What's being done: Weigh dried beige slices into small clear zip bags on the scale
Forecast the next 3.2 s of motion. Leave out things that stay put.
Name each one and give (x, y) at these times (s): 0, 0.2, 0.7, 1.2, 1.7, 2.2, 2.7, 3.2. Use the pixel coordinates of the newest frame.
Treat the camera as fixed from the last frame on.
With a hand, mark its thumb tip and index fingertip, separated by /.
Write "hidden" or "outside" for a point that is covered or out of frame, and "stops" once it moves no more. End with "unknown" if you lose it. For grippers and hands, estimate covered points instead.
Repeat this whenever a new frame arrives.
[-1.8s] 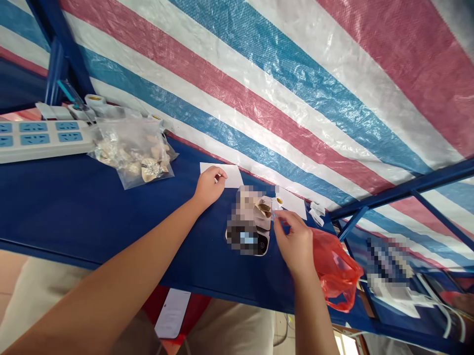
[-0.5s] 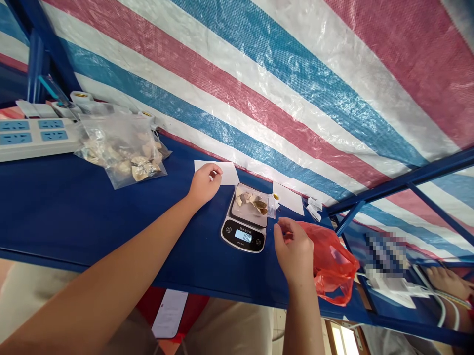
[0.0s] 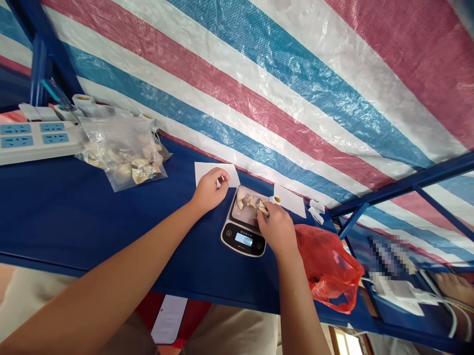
small clear zip bag of slices: (252, 204) (255, 205) (272, 205) (265, 206) (254, 210) (254, 205) (257, 209) (257, 209)
dried beige slice with dark rind: (262, 206) (287, 197) (288, 200) hidden hidden hidden hidden hidden
left hand: (224, 182)/(227, 181) (240, 189)/(241, 184) (276, 218)/(282, 191) (265, 217)/(271, 179) (225, 189)/(225, 193) (240, 184)/(233, 181) (211, 178)/(212, 178) (214, 182)/(216, 181)
right hand: (262, 211)/(260, 209) (283, 199)/(282, 200) (294, 201)/(291, 200) (256, 201)/(255, 211) (273, 185)/(267, 199) (286, 205)/(284, 208) (280, 238)/(286, 259) (285, 242)/(286, 242)

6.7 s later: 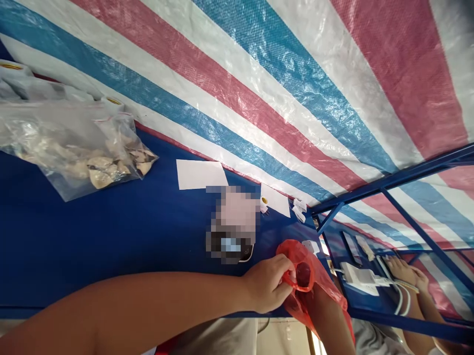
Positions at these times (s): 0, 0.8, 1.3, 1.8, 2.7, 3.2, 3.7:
red plastic bag: (311, 281) (318, 288) (323, 294) (326, 299) (320, 305) (315, 290) (319, 290)
right hand: (310, 261)/(310, 268) (231, 209)/(230, 204) (302, 293)/(299, 286) (289, 282)/(282, 266) (196, 209)/(197, 206) (303, 281)/(290, 281) (283, 259)/(280, 261)

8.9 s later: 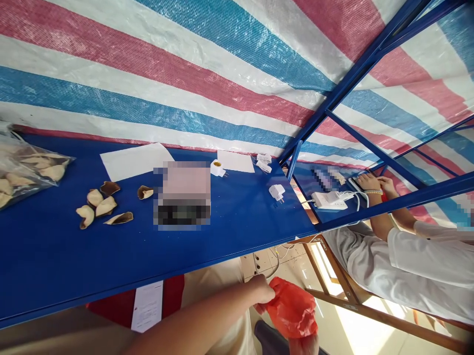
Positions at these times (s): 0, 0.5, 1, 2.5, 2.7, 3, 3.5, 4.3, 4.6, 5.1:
red plastic bag: (291, 308) (292, 306) (288, 307) (284, 317) (281, 315) (292, 298) (294, 294) (290, 285) (290, 281) (287, 293)
left hand: (276, 302)/(272, 297) (279, 304)/(269, 289) (272, 287)/(271, 282) (292, 327)/(290, 318) (289, 325)/(288, 323) (290, 321)/(289, 314) (287, 304)/(287, 299) (280, 278)/(285, 276) (281, 271)/(285, 270) (279, 268)/(282, 264)
right hand: (310, 310)/(299, 307) (306, 306)/(295, 295) (302, 321)/(302, 314) (299, 296)/(298, 297) (297, 295)/(298, 297) (308, 283)/(307, 287) (310, 280)/(309, 281) (311, 276)/(310, 280) (312, 276)/(311, 281) (311, 280)/(311, 285)

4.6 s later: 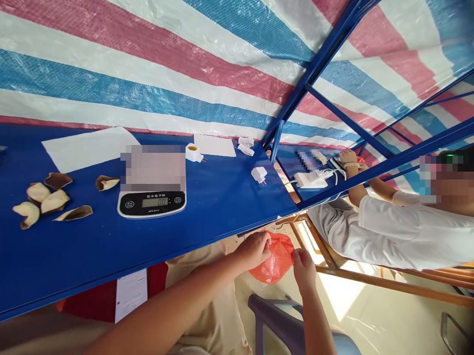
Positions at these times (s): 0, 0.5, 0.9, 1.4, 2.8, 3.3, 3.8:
red plastic bag: (273, 258) (271, 269) (287, 267) (289, 243) (269, 218) (282, 250) (254, 240)
left hand: (264, 250)/(268, 248) (262, 248)/(266, 243) (274, 255)/(276, 250) (282, 203)/(280, 200) (232, 190)/(240, 179) (245, 226)/(250, 208) (242, 214)/(242, 208)
right hand: (294, 251)/(293, 256) (293, 255)/(294, 259) (308, 249)/(308, 253) (325, 211)/(320, 211) (295, 220)/(306, 208) (313, 240)/(331, 225) (87, 234)/(109, 192)

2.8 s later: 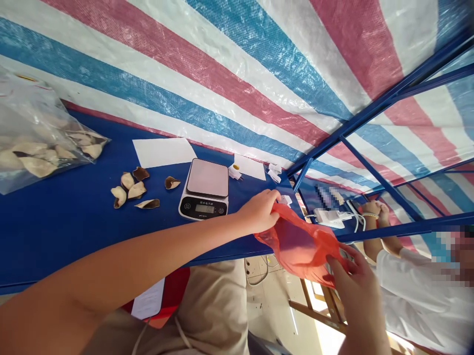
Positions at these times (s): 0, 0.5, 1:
red plastic bag: (302, 247) (312, 281) (284, 264)
left hand: (274, 212)/(281, 204) (277, 248)/(282, 232) (274, 236)/(275, 230)
right hand: (327, 255)/(334, 245) (348, 277)/(359, 268) (184, 225)/(198, 195)

